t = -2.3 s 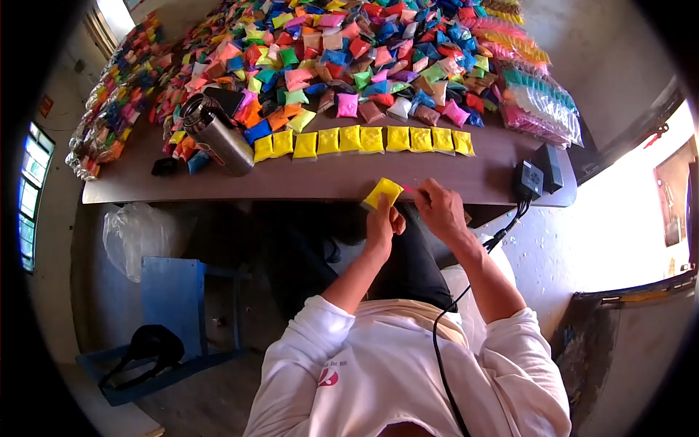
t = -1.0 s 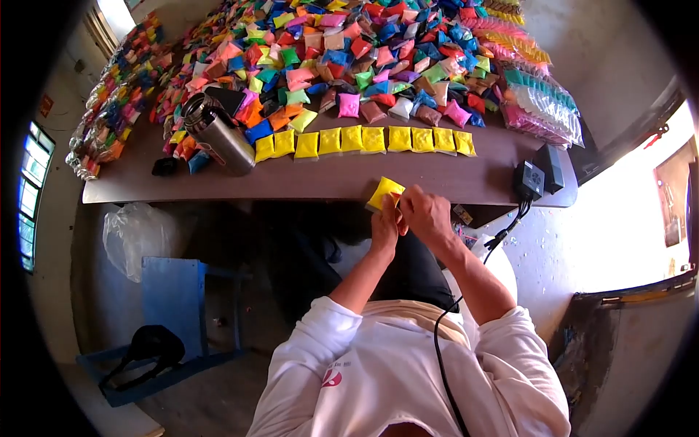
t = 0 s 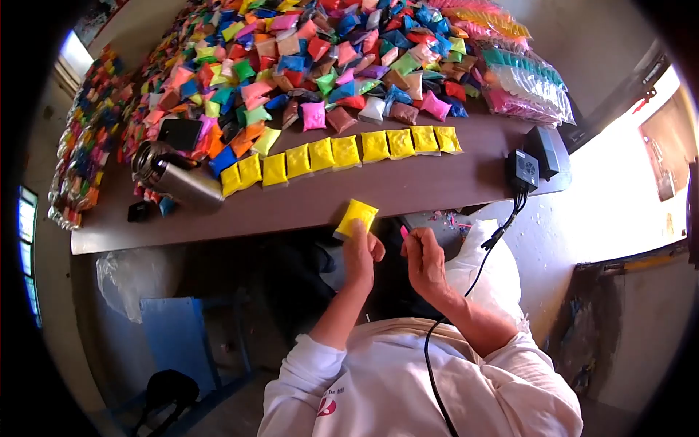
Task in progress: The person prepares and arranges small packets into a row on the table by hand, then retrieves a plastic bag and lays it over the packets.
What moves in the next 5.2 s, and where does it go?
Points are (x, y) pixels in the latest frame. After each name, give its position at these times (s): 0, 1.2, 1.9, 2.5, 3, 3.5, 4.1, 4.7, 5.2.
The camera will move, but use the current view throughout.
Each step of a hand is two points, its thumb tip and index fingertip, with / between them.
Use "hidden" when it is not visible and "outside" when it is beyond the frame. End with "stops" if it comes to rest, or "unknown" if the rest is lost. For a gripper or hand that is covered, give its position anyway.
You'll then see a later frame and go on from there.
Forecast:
yellow powder packet: (356, 219) (382, 238) (425, 287) (420, 280) (409, 274) stops
small pink plastic tool: (404, 233) (399, 213) (435, 262) (432, 259) (427, 256) (436, 256) (431, 258) (433, 266) (434, 266)
left hand: (357, 220)/(368, 247) (389, 250)/(387, 254) (419, 309)/(419, 310) (413, 292)/(410, 304) (405, 285)/(406, 300) (406, 287)/(406, 300) (407, 287)/(407, 302) stops
right hand: (413, 238)/(415, 238) (395, 217)/(394, 221) (432, 286)/(422, 269) (429, 275)/(419, 270) (429, 270)/(420, 271) (427, 264)/(417, 265) (414, 264)/(407, 269) (418, 278)/(407, 283) (412, 283)/(404, 283)

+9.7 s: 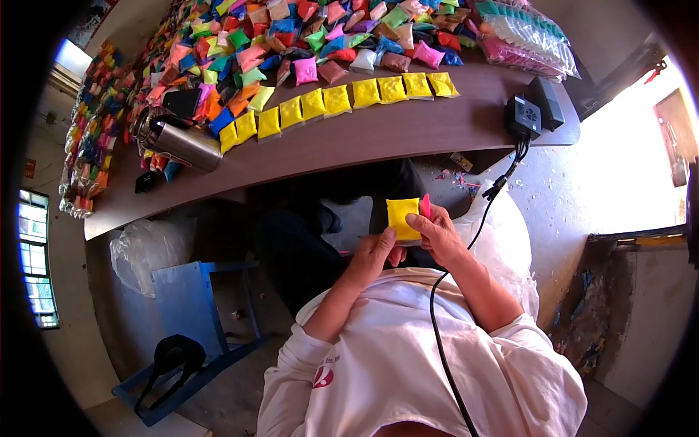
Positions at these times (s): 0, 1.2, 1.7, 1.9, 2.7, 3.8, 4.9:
yellow powder packet: (403, 220) (405, 219) (401, 216) (403, 216) (407, 223) (460, 79) hidden
small pink plastic tool: (425, 205) (426, 202) (421, 213) (422, 208) (429, 201) (469, 72) (439, 63)
left hand: (391, 231)/(397, 254) (395, 228)/(395, 252) (391, 226)/(393, 249) (392, 226)/(393, 250) (397, 231)/(395, 258) (333, 216)/(337, 230) (345, 216)/(344, 228)
right hand: (410, 219)/(406, 220) (405, 208)/(399, 215) (400, 225)/(396, 229) (401, 215)/(399, 220) (402, 211)/(401, 211) (468, 79)/(474, 81) (430, 71)/(441, 69)

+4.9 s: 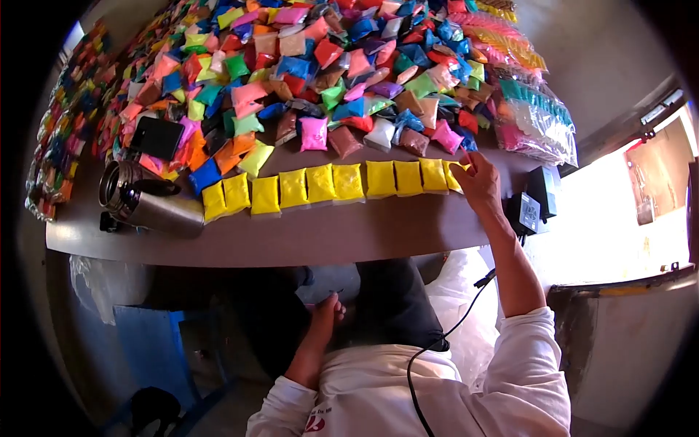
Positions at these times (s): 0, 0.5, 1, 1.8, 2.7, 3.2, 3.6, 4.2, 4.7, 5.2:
yellow powder packet: hidden hidden hidden hidden (265, 14) (265, 14) (270, 14) (281, 12) (362, 269) (385, 324)
small pink plastic tool: (465, 160) hidden hidden hidden hidden hidden hidden hidden (400, 253) (416, 320)
left hand: (336, 295)/(335, 307) (333, 292)/(336, 307) (332, 294)/(332, 308) (324, 294)/(329, 310) (257, 280)/(256, 289) (263, 277)/(256, 277) (265, 269)/(252, 261) (261, 278)/(257, 280) (319, 289)/(333, 305) (373, 331)/(380, 332)
right hand: (455, 168)/(465, 166) (412, 166)/(421, 165) (353, 175)/(363, 171) (259, 185)/(267, 178) (253, 131)/(246, 123) (265, 3)/(270, 2) (271, 9)/(274, 1) outside/(296, 9) (368, 258)/(367, 267) (395, 330)/(392, 330)

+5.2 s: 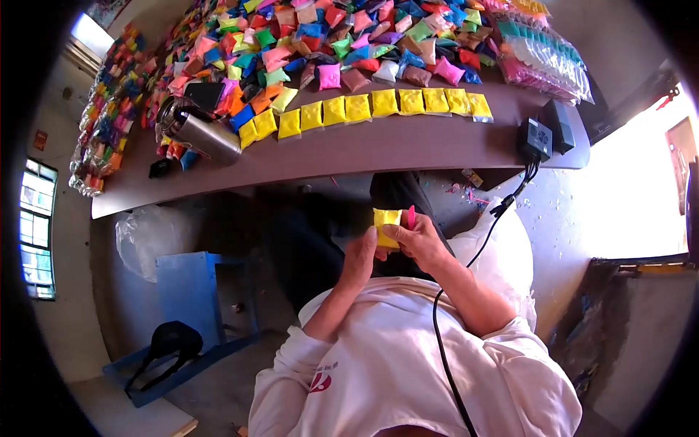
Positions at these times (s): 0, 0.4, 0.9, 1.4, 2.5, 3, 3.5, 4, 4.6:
yellow powder packet: (387, 228) (396, 229) (398, 233) (394, 231) (400, 236) stops
small pink plastic tool: (411, 216) (416, 220) (419, 218) (416, 223) (419, 222) (424, 229) (418, 232) (421, 231) (426, 224)
left hand: (372, 230)/(385, 241) (384, 237)/(390, 250) (388, 240)/(389, 260) (380, 238)/(386, 255) (396, 247)/(398, 266) stops
right hand: (388, 222)/(388, 228) (393, 226)/(389, 232) (397, 223)/(391, 226) (398, 234)/(396, 237) (399, 225)/(396, 233) (402, 236)/(398, 237) (402, 242)/(399, 247) (402, 240)/(397, 237) (410, 228)/(404, 235)

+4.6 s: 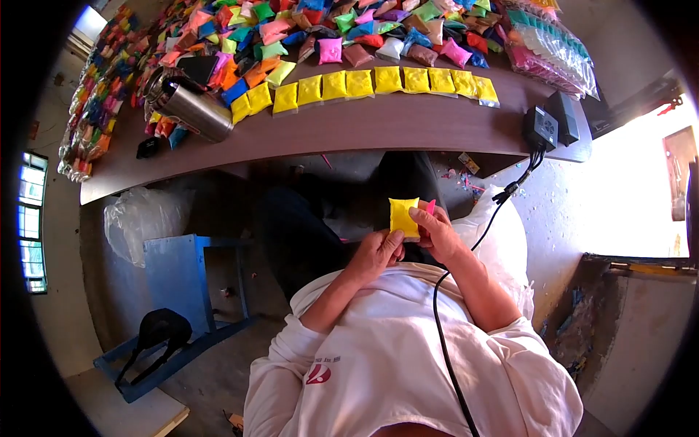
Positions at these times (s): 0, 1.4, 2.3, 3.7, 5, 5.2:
right hand: (413, 211)/(406, 219) (408, 215)/(404, 219) (406, 222)/(401, 225) (399, 227)/(399, 220) (410, 216)/(404, 216) (411, 217)/(402, 215)

